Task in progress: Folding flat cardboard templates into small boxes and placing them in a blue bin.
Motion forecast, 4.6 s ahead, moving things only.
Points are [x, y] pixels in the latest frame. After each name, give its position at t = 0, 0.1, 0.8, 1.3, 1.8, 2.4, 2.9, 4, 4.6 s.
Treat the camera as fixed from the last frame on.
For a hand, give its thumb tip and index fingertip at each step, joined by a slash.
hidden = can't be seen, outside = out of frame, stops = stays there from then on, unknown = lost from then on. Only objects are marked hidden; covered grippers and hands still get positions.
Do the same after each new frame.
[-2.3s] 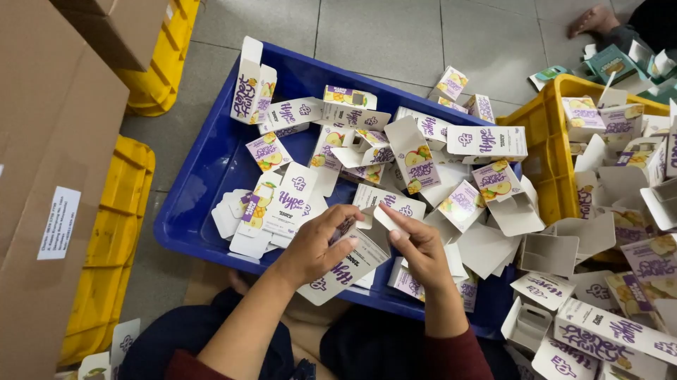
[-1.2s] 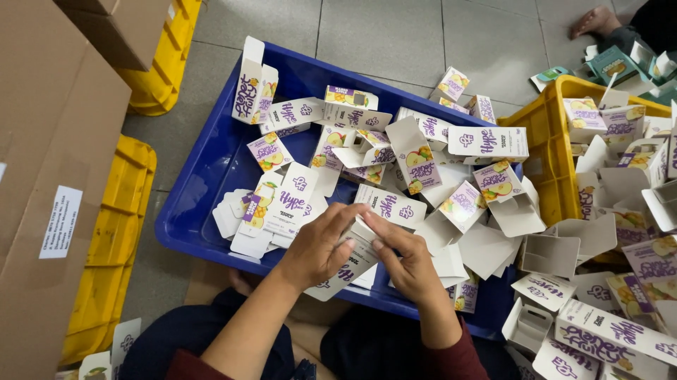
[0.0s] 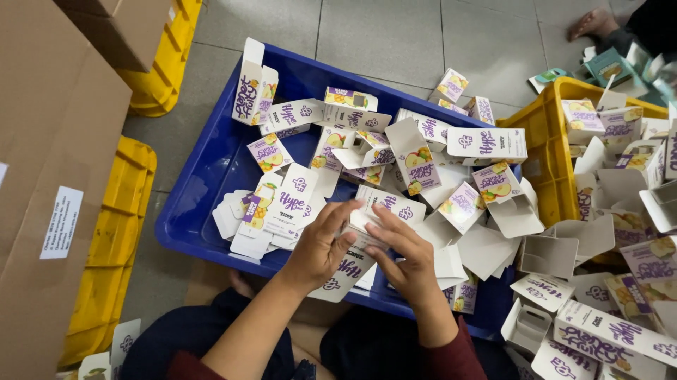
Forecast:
white and purple fruit-print carton: [352, 251] [350, 249] [377, 214] [319, 186] [301, 186] [336, 242] [340, 243] [343, 239] [351, 242]
plain white cardboard insert: hidden hidden [355, 268] [346, 262] [349, 256] [390, 222] [395, 219] [379, 236] [388, 232]
left hand: [355, 235]/[365, 198] [354, 235]/[367, 208] [369, 284]/[358, 192] [331, 202]/[306, 179] [293, 188]/[291, 174] [326, 227]/[334, 225] [319, 256]/[337, 229] [322, 261]/[342, 215] [335, 264]/[351, 230]
right hand: [366, 248]/[366, 226] [363, 244]/[363, 227] [362, 248]/[375, 221] [352, 277]/[357, 248] [358, 253]/[363, 248] [390, 225]/[410, 191] [367, 237]/[408, 193] [360, 241]/[375, 222] [361, 245]/[359, 228]

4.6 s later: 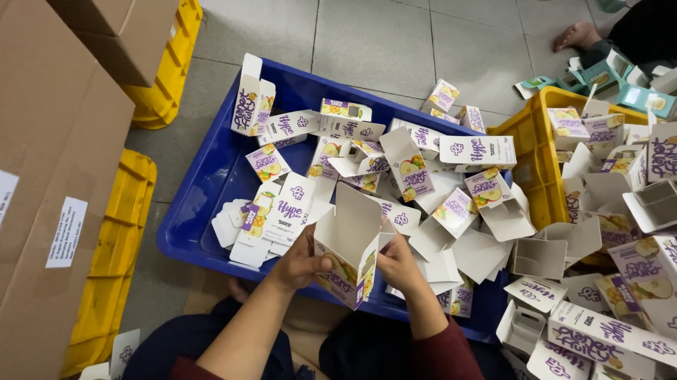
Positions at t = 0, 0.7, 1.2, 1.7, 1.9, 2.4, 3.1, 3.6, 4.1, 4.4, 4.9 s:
white and purple fruit-print carton: [347, 248] [336, 220] [342, 226] [345, 226] [347, 228] [351, 229] [354, 232] stops
plain white cardboard insert: [383, 239] [391, 226] [379, 234] [394, 226] hidden hidden hidden hidden hidden hidden hidden
left hand: [332, 270]/[347, 236] [340, 233]/[333, 206] [342, 239]/[342, 215] [348, 242]/[346, 219] [349, 244]/[348, 221] [350, 248]/[349, 223] [356, 250]/[354, 227] [352, 245]/[352, 226] [355, 249]/[356, 229] [355, 248]/[358, 229] [361, 250]/[355, 224]
right hand: [358, 252]/[354, 235] [389, 241]/[402, 208] [373, 244]/[390, 226] [376, 238]/[398, 218] [369, 239]/[400, 221] [368, 234]/[396, 233] [369, 231]/[384, 228] [371, 232]/[382, 227] [369, 236]/[382, 229] [359, 237]/[374, 227] [358, 235]/[375, 235]

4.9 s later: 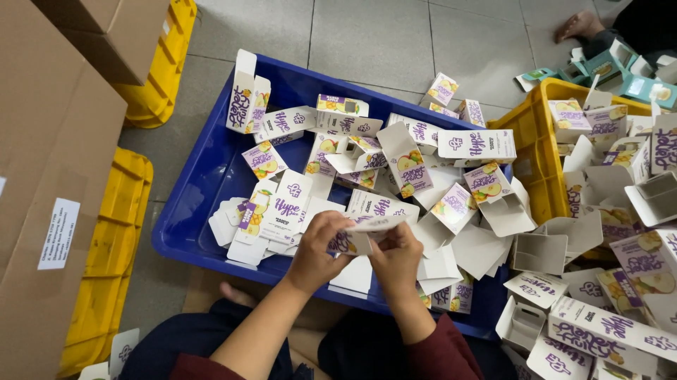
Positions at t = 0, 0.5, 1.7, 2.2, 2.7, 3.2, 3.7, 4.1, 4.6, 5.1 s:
white and purple fruit-print carton: [358, 233] [355, 234] [363, 236] [356, 232] [356, 234] [370, 215] [541, 144] [527, 182] stops
left hand: [362, 248]/[355, 223] [356, 250]/[347, 224] [357, 244]/[349, 232] [360, 247]/[347, 226] [360, 251]/[352, 226] [368, 253]/[344, 202] [313, 207]/[295, 183] [298, 196]/[278, 175] [273, 185]/[253, 171] [267, 183]/[249, 172]
right hand: [359, 233]/[376, 234] [376, 244]/[385, 254] [373, 241]/[377, 242] [377, 239]/[382, 242] [375, 241]/[371, 245] [378, 253]/[386, 231] [517, 159]/[557, 154] [436, 226]/[453, 201] [327, 228]/[320, 205] [290, 205]/[303, 210]

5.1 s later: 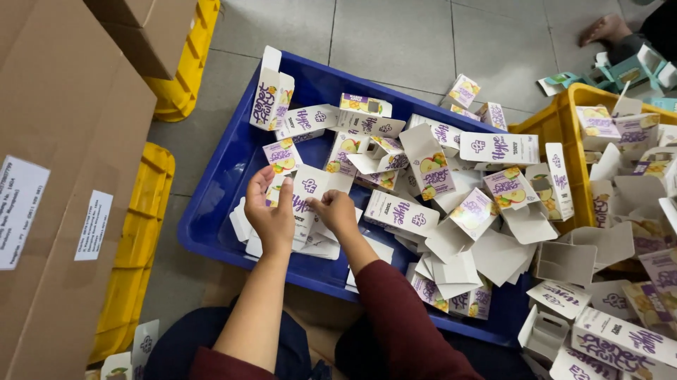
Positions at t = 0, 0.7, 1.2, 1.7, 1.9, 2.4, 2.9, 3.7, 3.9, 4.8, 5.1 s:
white and purple fruit-print carton: [300, 203] [376, 250] [369, 230] [366, 237] [366, 266] [392, 225] [383, 238] [390, 249] [389, 252] [388, 266] [386, 267]
left hand: [290, 180]/[273, 168] [344, 260]/[387, 264] [344, 243]/[376, 235] [360, 232]/[366, 247] [377, 242]/[376, 264] [372, 230]/[348, 189] [386, 261]/[350, 199] [382, 260]/[376, 201] [382, 264]/[381, 226] [388, 270]/[387, 233] [388, 266]/[375, 201]
right hand: [308, 203]/[320, 207] [406, 235]/[401, 236] [391, 242]/[397, 212] [354, 283]/[395, 214] [379, 275]/[369, 225] [404, 228]/[401, 237] [399, 258]/[391, 216] [397, 255]/[411, 210] [396, 255]/[400, 224] [403, 254]/[457, 194] [397, 256]/[402, 241]

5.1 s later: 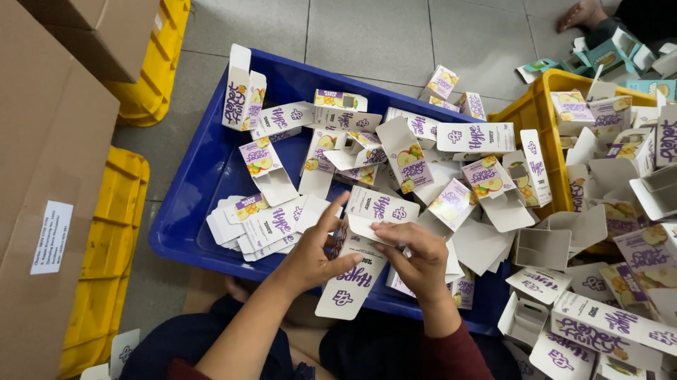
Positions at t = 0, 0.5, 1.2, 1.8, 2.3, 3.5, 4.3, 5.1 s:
white and purple fruit-print carton: [358, 260] [353, 260] [353, 273] [357, 275] [350, 256] [347, 239] [346, 237] [355, 242]
left hand: [361, 258]/[347, 194] [358, 260]/[362, 221] [360, 272]/[369, 218] [365, 281]/[368, 207] [358, 257]/[361, 215] [362, 257]/[349, 204] [359, 256]/[346, 202] [370, 261]/[354, 210]
right hand: [372, 248]/[376, 232] [381, 252]/[370, 230] [381, 253]/[372, 225] [390, 231]/[382, 232] [384, 238]/[387, 210] [365, 242]/[361, 216] [362, 244]/[355, 217] [345, 261]/[343, 225]

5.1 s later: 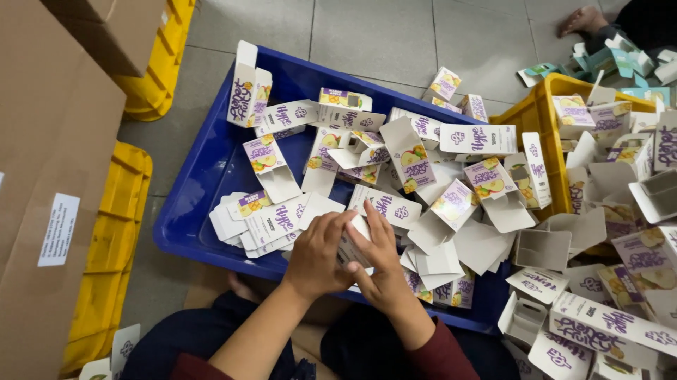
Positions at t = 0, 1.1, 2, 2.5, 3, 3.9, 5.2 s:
white and purple fruit-print carton: [353, 243] [297, 220] [313, 253] [321, 256] [327, 262] [318, 244] [340, 238]
plain white cardboard insert: [437, 260] [458, 245] [369, 212] [366, 212] [368, 217] [390, 223] [383, 265]
left hand: [368, 261]/[353, 212] [288, 207]/[296, 193] [298, 260]/[337, 202] [312, 261]/[341, 207] [322, 266]/[351, 228] [293, 221]/[327, 213] [330, 243]/[331, 221]
right hand: [344, 261]/[342, 226] [452, 265]/[447, 253] [385, 226]/[395, 205] [363, 234]/[378, 206] [373, 225]/[375, 224] [371, 230]/[393, 223] [383, 282]/[375, 248]

